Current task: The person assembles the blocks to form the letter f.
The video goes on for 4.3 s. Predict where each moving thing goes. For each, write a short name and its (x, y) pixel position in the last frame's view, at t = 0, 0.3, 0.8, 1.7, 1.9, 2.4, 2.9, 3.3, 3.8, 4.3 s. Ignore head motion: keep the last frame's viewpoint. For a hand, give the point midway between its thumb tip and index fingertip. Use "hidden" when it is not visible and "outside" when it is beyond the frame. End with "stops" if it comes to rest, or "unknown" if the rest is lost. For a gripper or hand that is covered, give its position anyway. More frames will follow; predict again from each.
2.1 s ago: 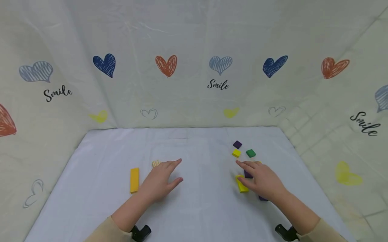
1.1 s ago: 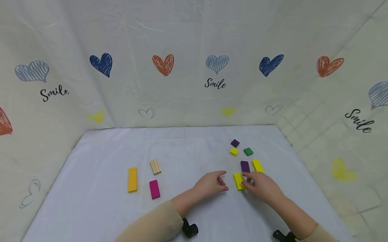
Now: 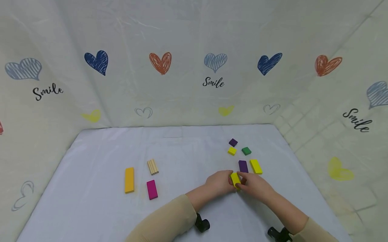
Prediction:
yellow rectangular block: (236, 180) (235, 180) (224, 178) (191, 182) (189, 184) stops
left hand: (240, 182) (240, 183) (229, 181) (196, 185) (194, 186) (192, 188) (193, 188) (192, 184) (177, 180) (158, 187)
right hand: (241, 182) (240, 181) (230, 179) (199, 183) (197, 185) stops

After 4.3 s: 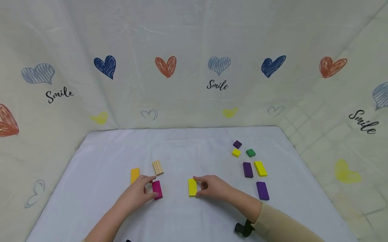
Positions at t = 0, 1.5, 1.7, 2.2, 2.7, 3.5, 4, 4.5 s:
magenta rectangular block: (157, 190) (157, 189) (157, 189) (159, 187) (171, 177) (188, 166) (191, 169) (192, 171)
left hand: (162, 187) (163, 190) (163, 190) (165, 187) (177, 178) (194, 166) (197, 168) (198, 170)

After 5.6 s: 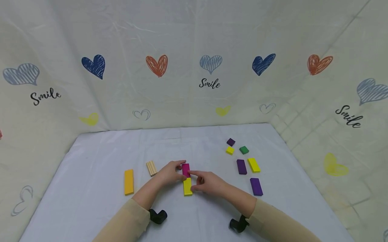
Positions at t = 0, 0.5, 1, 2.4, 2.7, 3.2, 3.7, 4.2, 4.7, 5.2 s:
long orange block: (129, 182) (129, 182) (129, 182) (129, 182) (129, 182) (130, 182) (132, 181) (130, 181) (131, 172) (143, 165)
left hand: (192, 170) (191, 171) (189, 167) (134, 175) (134, 176) (135, 178) (136, 177) (133, 173) (134, 165) (146, 157)

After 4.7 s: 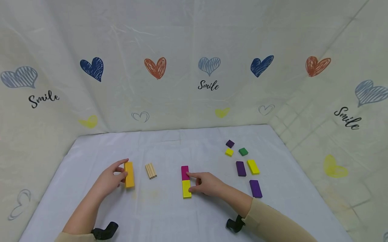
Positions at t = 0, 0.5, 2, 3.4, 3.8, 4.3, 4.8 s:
long orange block: (129, 175) (142, 167) (182, 153) (184, 156) stops
left hand: (132, 167) (144, 159) (184, 147) (188, 152) (188, 152) (187, 151) (181, 151)
right hand: (192, 183) (192, 184) (192, 183) (192, 183) (192, 183) (192, 181) (191, 174)

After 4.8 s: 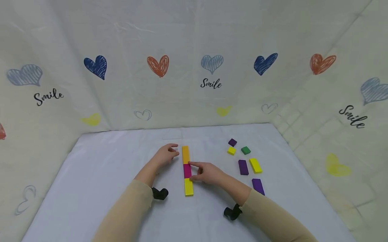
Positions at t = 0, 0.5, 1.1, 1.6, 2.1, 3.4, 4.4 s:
striped natural wood block: (153, 168) (153, 168) (153, 168) (154, 169) (154, 170) (161, 160) (175, 150)
left hand: (183, 150) (168, 152) (157, 161) (158, 167) (159, 169) (166, 160) (180, 151)

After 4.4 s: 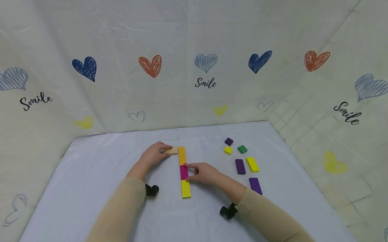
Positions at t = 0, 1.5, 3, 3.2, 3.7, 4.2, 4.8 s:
purple rectangular block: (255, 186) (255, 186) (255, 186) (255, 186) (255, 186) (254, 185) (251, 175)
right hand: (190, 174) (189, 173) (247, 171) (254, 174) (256, 183) (257, 183) (256, 176)

